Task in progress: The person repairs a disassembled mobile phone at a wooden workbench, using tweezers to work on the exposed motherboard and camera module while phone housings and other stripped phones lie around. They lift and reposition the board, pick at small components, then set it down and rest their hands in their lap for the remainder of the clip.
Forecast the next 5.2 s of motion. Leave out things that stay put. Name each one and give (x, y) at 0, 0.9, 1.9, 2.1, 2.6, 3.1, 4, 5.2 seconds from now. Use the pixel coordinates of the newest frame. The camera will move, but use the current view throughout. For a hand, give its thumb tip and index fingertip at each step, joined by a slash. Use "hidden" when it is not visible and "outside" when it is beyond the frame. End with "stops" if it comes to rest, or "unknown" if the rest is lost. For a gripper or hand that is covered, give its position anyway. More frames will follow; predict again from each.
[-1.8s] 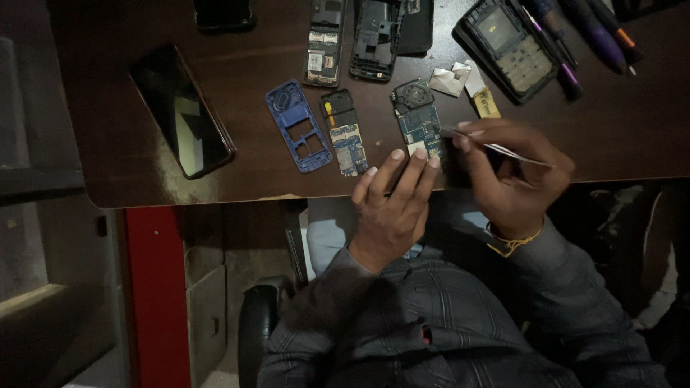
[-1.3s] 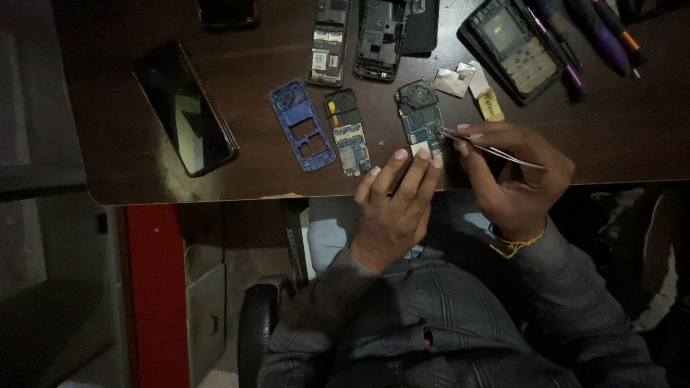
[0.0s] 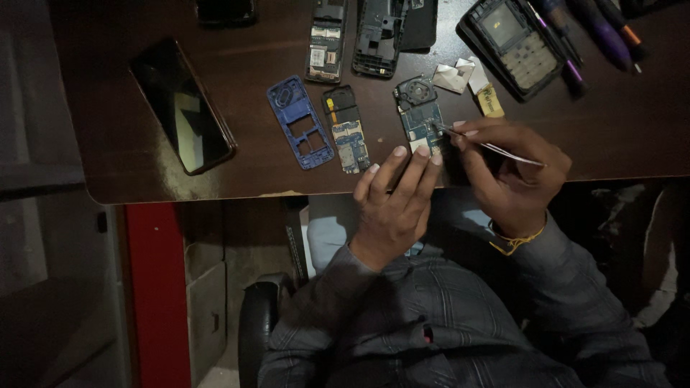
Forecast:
metal tweezers: (491, 147) (501, 146) (494, 148) (494, 148) (493, 148) (497, 148) (549, 138) (579, 186)
teal phone motherboard with round speaker: (422, 123) (422, 122) (422, 121) (423, 121) (421, 122) (423, 122) (428, 137) (465, 215)
left hand: (424, 187)/(436, 159) (425, 187)/(436, 159) (424, 188)/(437, 158) (424, 188)/(435, 158) (424, 186)/(436, 158) (425, 189)/(435, 158) (446, 207)/(414, 93) (488, 274)/(445, 179)
right hand: (462, 141)/(471, 134) (468, 137)/(481, 130) (463, 140)/(472, 136) (463, 141)/(471, 136) (463, 141)/(472, 136) (464, 140)/(474, 135) (515, 128)/(543, 126) (548, 183)/(565, 166)

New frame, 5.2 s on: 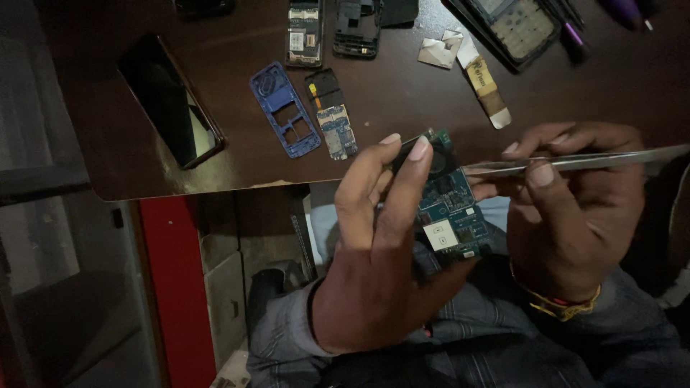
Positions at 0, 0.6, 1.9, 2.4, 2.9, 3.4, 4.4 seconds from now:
metal tweezers: (577, 162) (586, 174) (601, 181) (615, 212) (623, 230) (621, 274) (558, 211)
teal phone motherboard with round speaker: (446, 198) (457, 220) (484, 243) (477, 250) (473, 259) (479, 261) (468, 235)
left hand: (478, 258)/(416, 162) (487, 285)/(433, 177) (513, 313)/(446, 214) (508, 319)/(415, 217) (514, 330)/(402, 223) (512, 324)/(421, 235) (498, 290)/(431, 208)
right hand: (543, 160)/(562, 141) (559, 173)/(578, 159) (602, 185)/(595, 175) (640, 215)/(642, 190) (625, 230)/(654, 200) (618, 270)/(672, 243) (505, 229)/(506, 217)

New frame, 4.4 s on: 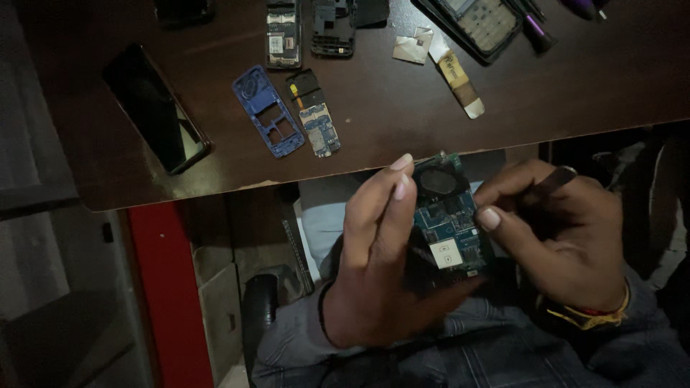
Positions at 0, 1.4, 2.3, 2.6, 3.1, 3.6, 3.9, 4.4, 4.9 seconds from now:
metal tweezers: (534, 192) (531, 191) (500, 162) (491, 122) (481, 93) (480, 99) (500, 94) (492, 92) (469, 116)
teal phone motherboard with round speaker: (448, 219) (454, 233) (439, 198) (420, 165) (397, 117) (391, 114) (388, 115) (392, 113) (394, 113)
left hand: (481, 270)/(407, 189) (491, 312)/(398, 197) (477, 272)/(381, 157) (458, 225)/(370, 122) (428, 161)/(374, 63) (414, 163)/(357, 60) (404, 170)/(350, 101) (414, 176)/(403, 139) (414, 170)/(408, 140)
right hand: (485, 213)/(485, 201) (490, 225)/(488, 218) (471, 188)/(464, 180) (473, 154)/(465, 134) (477, 109)/(460, 91) (472, 110)/(474, 96) (494, 98)/(501, 94) (471, 96)/(496, 77) (431, 122)/(439, 106)

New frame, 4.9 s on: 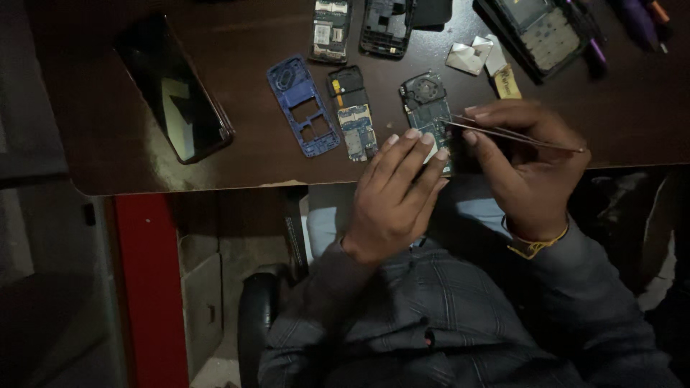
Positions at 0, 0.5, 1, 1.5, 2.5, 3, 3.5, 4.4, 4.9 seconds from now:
metal tweezers: (515, 135) (508, 132) (509, 129) (490, 141) (481, 133) stops
right hand: (472, 136)/(485, 120) (467, 129)/(478, 117) (466, 127)/(477, 119) (456, 138)/(465, 122) (449, 128)/(455, 118) stops

